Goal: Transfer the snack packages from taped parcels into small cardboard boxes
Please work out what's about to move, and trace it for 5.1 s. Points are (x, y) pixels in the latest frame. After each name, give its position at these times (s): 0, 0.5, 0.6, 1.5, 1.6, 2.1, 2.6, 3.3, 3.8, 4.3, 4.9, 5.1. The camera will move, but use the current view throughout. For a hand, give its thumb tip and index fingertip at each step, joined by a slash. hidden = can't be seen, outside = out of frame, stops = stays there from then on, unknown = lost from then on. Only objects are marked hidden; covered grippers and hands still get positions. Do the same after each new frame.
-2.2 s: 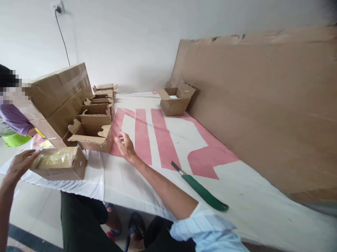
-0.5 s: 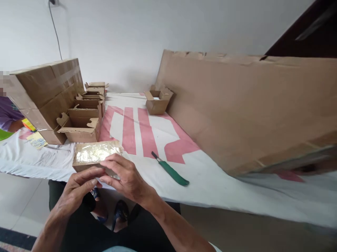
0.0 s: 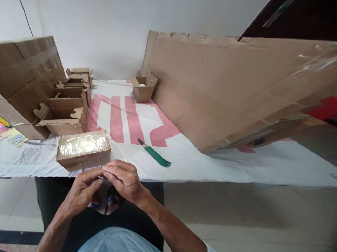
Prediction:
taped cardboard parcel: (84, 150) (84, 150) (84, 150) (84, 150) (84, 150) (84, 150) (84, 150) (83, 150) (91, 151) (90, 150) (94, 152) (95, 152)
green utility knife: (155, 153) (155, 153) (155, 153) (155, 153) (155, 153) (155, 153) (155, 153) (155, 153) (155, 153) (152, 149) (124, 145) (124, 146)
left hand: (107, 181)/(112, 179) (113, 184)/(115, 187) (112, 183)/(113, 186) (112, 173)/(115, 182) (113, 174)/(115, 184) (120, 180)/(120, 183) (108, 181)/(116, 178) (57, 155)/(62, 160) (62, 153)/(63, 156) (66, 147)/(67, 146) (71, 155)/(67, 154) (68, 154)/(68, 155)
right hand: (104, 172)/(98, 172) (110, 182)/(108, 181) (110, 184)/(110, 183) (117, 174)/(113, 175) (117, 175)/(113, 175) (115, 171)/(111, 171) (128, 166)/(125, 173) (105, 158)/(112, 134) (107, 165)/(110, 135) (152, 153)/(152, 152) (127, 149)/(122, 157) (128, 149)/(122, 156)

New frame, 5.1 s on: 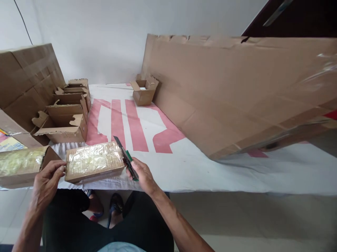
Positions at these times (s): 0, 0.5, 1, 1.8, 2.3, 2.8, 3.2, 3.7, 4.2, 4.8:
green utility knife: (127, 158) (116, 166) (102, 191) (110, 193) (127, 178) (130, 183) (119, 181) (103, 204) (124, 178) (115, 184)
left hand: (67, 167)/(67, 166) (90, 182)/(100, 178) (106, 191)/(105, 209) (108, 190)/(115, 196) (115, 194)/(121, 184) (112, 190)/(119, 188) (98, 187)/(103, 187) (103, 189)/(105, 203) (107, 191)/(115, 199) (110, 192)/(110, 202)
right hand: (131, 160)/(125, 166) (108, 178)/(113, 177) (106, 185)/(106, 191) (107, 185)/(105, 186) (111, 181)/(112, 183) (113, 179)/(111, 187) (106, 184)/(109, 181) (108, 187)/(100, 189) (105, 184)/(110, 190) (101, 193)/(106, 193)

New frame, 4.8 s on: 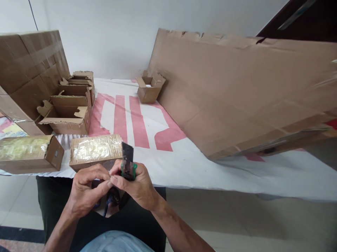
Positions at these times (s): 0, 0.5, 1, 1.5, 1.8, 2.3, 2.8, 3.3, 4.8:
green utility knife: (128, 166) (116, 182) (127, 174) (131, 165) (124, 170) (111, 178) (127, 146) (127, 145) (93, 146)
left hand: (114, 179)/(114, 188) (109, 177)/(112, 189) (110, 178)/(119, 185) (113, 182)/(114, 176) (99, 178)/(105, 178) (68, 170)/(71, 177) (69, 154)/(73, 154) (73, 152)/(74, 155) (79, 159)/(82, 150)
right hand: (107, 179)/(110, 180) (110, 176)/(106, 179) (111, 173)/(114, 183) (110, 175)/(113, 186) (107, 186)/(99, 182) (94, 191)/(91, 175) (118, 149)/(120, 150) (121, 150)/(124, 148) (99, 148)/(92, 151)

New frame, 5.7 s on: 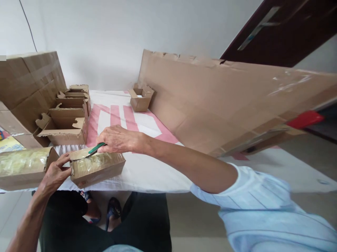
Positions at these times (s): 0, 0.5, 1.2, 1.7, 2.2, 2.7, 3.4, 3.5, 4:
taped cardboard parcel: (97, 167) (98, 166) (98, 164) (103, 165) (99, 162) (102, 166) (107, 170) stops
green utility knife: (94, 150) (106, 145) (148, 130) (149, 156) stops
yellow snack box: hidden hidden hidden (97, 161) (97, 161) (98, 161) (104, 151) (108, 145) (110, 146)
left hand: (81, 167)/(81, 159) (77, 168)/(78, 160) (78, 170)/(80, 159) (82, 176)/(77, 147) (80, 175)/(77, 149) (78, 169)/(81, 171) (77, 170)/(69, 187) (86, 190)/(84, 205) (82, 167)/(82, 156)
right hand: (101, 151)/(105, 150) (107, 147)/(112, 146) (149, 133)/(148, 136) (137, 157)/(133, 151) (112, 172)/(113, 156) (109, 164)/(107, 157) (110, 149)/(111, 139) (116, 139)/(119, 132) (113, 128)/(115, 122)

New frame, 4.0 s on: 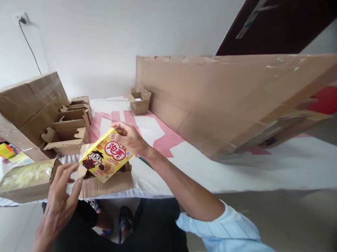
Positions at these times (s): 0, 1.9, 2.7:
yellow snack box: (106, 155) (95, 130) (90, 115)
left hand: (82, 177)/(82, 167) (96, 141)/(92, 139) (91, 131)/(88, 122)
right hand: (106, 138)/(110, 131) (98, 132)/(98, 132) (96, 120)/(94, 112)

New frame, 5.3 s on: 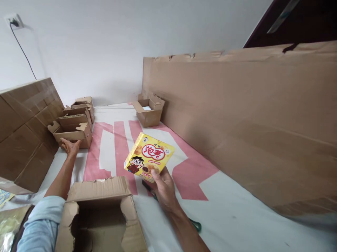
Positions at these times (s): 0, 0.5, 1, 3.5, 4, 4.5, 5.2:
taped cardboard parcel: (100, 220) (100, 220) (100, 220) (52, 168) (62, 154) (64, 147) (66, 142)
yellow snack box: (148, 157) (141, 158) (112, 155) hidden hidden hidden hidden
small open cardboard box: (71, 132) (59, 144) hidden hidden hidden hidden hidden
left hand: (80, 141)/(60, 139) (74, 136)/(71, 133) unknown
right hand: (151, 168)/(150, 161) (145, 168)/(145, 161) (120, 169)/(125, 153) (114, 188)/(113, 177) (120, 196)/(114, 193) (121, 196)/(116, 195) (123, 195)/(118, 195)

